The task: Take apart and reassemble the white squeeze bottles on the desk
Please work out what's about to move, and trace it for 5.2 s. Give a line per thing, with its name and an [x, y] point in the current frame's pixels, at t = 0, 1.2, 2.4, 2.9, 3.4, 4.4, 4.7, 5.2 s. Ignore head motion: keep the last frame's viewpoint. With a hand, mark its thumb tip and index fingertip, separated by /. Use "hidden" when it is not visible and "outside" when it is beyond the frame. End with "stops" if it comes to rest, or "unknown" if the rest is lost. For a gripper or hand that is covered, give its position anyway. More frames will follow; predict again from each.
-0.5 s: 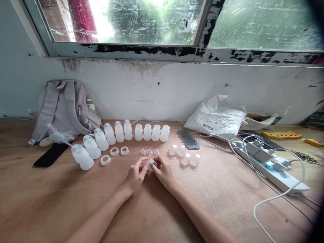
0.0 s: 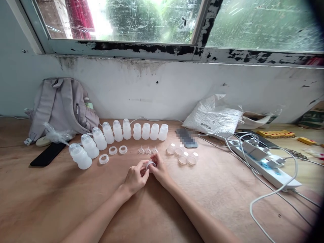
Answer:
white squeeze bottle body: [137, 132] [136, 131] [144, 160] [148, 160] stops
white screw collar: [150, 165] [122, 148] [133, 154] [136, 156] [136, 157] [135, 159] [137, 155] [137, 156]
clear nozzle tip: [150, 167] [118, 149] [129, 153] [132, 155] [132, 156] [130, 158] [133, 154] [132, 155]
left hand: [149, 170]/[151, 163] [118, 147]/[121, 148] [129, 151]/[131, 151] [133, 153]/[133, 154] [133, 153]/[132, 157] [132, 153]/[131, 162] [134, 155]/[135, 152] [133, 153]/[133, 152]
right hand: [152, 166]/[151, 160] [139, 132]/[136, 125] [143, 165]/[144, 152] [147, 164]/[146, 152] stops

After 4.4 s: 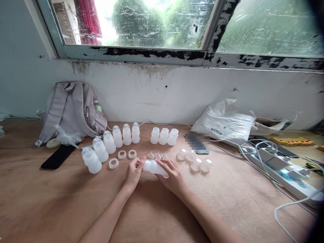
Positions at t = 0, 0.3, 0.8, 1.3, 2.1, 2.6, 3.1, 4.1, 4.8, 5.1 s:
white squeeze bottle body: [159, 169] [161, 166] [160, 167] [159, 168] [158, 169] [156, 170] [156, 172] [152, 175] [151, 183] [154, 186]
white screw collar: [147, 165] [149, 161] [148, 162] [148, 163] [149, 162] [148, 163] [147, 164] [145, 159] [155, 168] [160, 170]
clear nozzle tip: [142, 164] [145, 160] [144, 161] [144, 162] [145, 159] [144, 160] [143, 161] [143, 153] [158, 162] [162, 165]
clear dome cap: [195, 165] [195, 165] [195, 165] [195, 165] [195, 165] [195, 165] [195, 165] hidden [172, 153] [170, 157]
left hand: [145, 159]/[143, 168] [147, 161]/[147, 157] [145, 158]/[144, 158] [145, 159]/[143, 156] [146, 160]/[145, 156] [149, 162]/[151, 161] [148, 163]/[150, 163] [148, 161]/[148, 158] [163, 179]/[159, 168] [167, 185]/[164, 174]
right hand: [158, 172]/[156, 160] [159, 170]/[158, 158] [158, 171]/[156, 159] [158, 171]/[156, 159] [155, 175]/[155, 164] [154, 176]/[154, 164] [153, 177]/[155, 169] [178, 156]/[178, 155] [181, 152]/[178, 149] [176, 156]/[174, 152]

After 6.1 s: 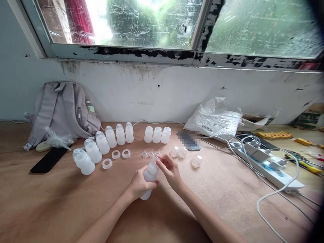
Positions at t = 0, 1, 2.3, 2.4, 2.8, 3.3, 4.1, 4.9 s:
white squeeze bottle body: [148, 184] [139, 134] stops
white screw collar: [152, 168] [141, 128] [137, 127] stops
white screw collar: [126, 154] [125, 154] [132, 159] [135, 159] [142, 163] [147, 170] [147, 170] [151, 167]
clear nozzle tip: [154, 162] [142, 124] [137, 124] stops
clear nozzle tip: [158, 155] [158, 155] [158, 155] [158, 155] [156, 157] [148, 167] [146, 170] [149, 168]
clear dome cap: [154, 163] [141, 125] [137, 124] stops
left hand: [158, 182]/[156, 175] [128, 158]/[127, 154] [135, 161]/[134, 156] [137, 162]/[136, 155] [145, 167]/[143, 157] [149, 174]/[149, 165] [149, 173]/[149, 167] [149, 171]/[151, 164]
right hand: [157, 162]/[159, 164] [141, 127]/[141, 122] [155, 144]/[152, 138] [159, 150]/[158, 143] [157, 160]/[157, 156] [155, 168]/[150, 162] [156, 168]/[150, 164] [152, 166]/[155, 167]

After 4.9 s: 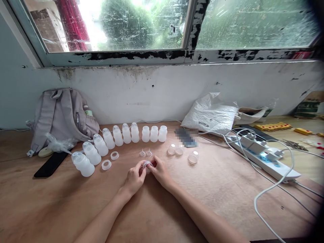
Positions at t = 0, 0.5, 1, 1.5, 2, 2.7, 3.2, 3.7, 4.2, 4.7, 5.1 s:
white squeeze bottle body: [146, 134] [146, 134] [146, 134] [146, 134] [156, 143] [150, 165] stops
white screw collar: [147, 165] [148, 164] [143, 161] [132, 156] [133, 156] [141, 161] stops
clear nozzle tip: [147, 167] [147, 166] [139, 162] [127, 156] [128, 156] [137, 161] stops
left hand: [146, 169]/[148, 162] [146, 168]/[148, 163] [139, 160]/[140, 159] [129, 154]/[128, 153] [129, 155]/[133, 159] [137, 159]/[138, 163] [139, 160]/[139, 163] [139, 160]/[139, 163] [137, 161]/[138, 156] stops
right hand: [149, 164]/[152, 165] [150, 164]/[152, 165] [148, 162]/[148, 159] [148, 136]/[146, 129] [161, 144]/[163, 140] [150, 170]/[146, 157] [155, 168]/[149, 159] stops

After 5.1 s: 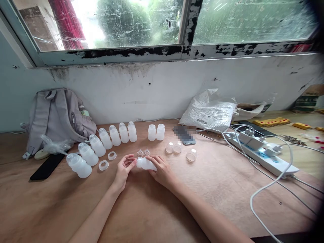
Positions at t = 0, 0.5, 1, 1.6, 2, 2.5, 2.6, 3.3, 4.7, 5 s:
white squeeze bottle body: [149, 165] [147, 168] [146, 169] [133, 174] [134, 178] [144, 183] [144, 186] [145, 182] [141, 134] [140, 133]
white screw collar: [140, 163] [138, 164] [136, 163] [131, 158] [132, 162] [144, 165] [148, 167] [150, 164] [141, 127] [140, 126]
clear nozzle tip: [135, 161] [133, 161] [132, 160] [130, 152] [132, 155] [144, 158] [150, 161] [151, 158] [141, 123] [140, 123]
clear dome cap: [191, 156] [191, 156] [191, 156] [191, 156] [180, 155] [157, 153] [157, 153] [151, 158] [141, 124] [140, 124]
left hand: [136, 161]/[134, 155] [135, 160]/[133, 156] [138, 164]/[139, 160] [128, 157]/[132, 155] [129, 156]/[135, 156] [150, 176]/[148, 163] [153, 181]/[151, 166] [152, 177]/[150, 175] [129, 159]/[124, 149] [126, 160]/[120, 150]
right hand: [152, 169]/[145, 158] [146, 174]/[144, 161] [144, 174]/[143, 163] [168, 150]/[167, 145] [185, 151]/[185, 145] [161, 151]/[162, 148] [161, 151]/[162, 149] [155, 158]/[154, 153] [140, 125]/[140, 122] [140, 125]/[139, 121]

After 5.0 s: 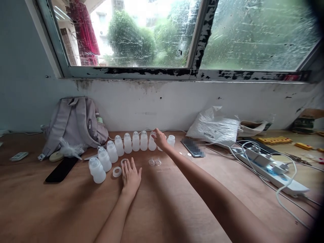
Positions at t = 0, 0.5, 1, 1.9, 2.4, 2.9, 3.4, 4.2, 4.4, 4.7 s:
white screw collar: [125, 163] [150, 176] [151, 172] [157, 180] [160, 179] [162, 173] [163, 175] [159, 173] [151, 167] [148, 165]
clear nozzle tip: [158, 162] [158, 162] [159, 178] [157, 180] [159, 182] [161, 176] [161, 178] [155, 173] [148, 167] [145, 165]
left hand: [140, 168]/[133, 158] [155, 176]/[156, 168] [155, 176]/[152, 168] [162, 186]/[159, 174] [158, 173]/[159, 176] [163, 179]/[165, 172] [163, 180]/[165, 172] [158, 171]/[156, 170] [150, 165]/[149, 166] [146, 164]/[147, 165]
right hand: [153, 135]/[152, 131] [158, 162]/[157, 160] [161, 181]/[159, 178] [169, 178]/[161, 171] [164, 180]/[162, 178] [164, 174]/[167, 175] [165, 175]/[165, 172] [163, 174]/[163, 165] [164, 167]/[163, 154] [165, 148]/[164, 137]

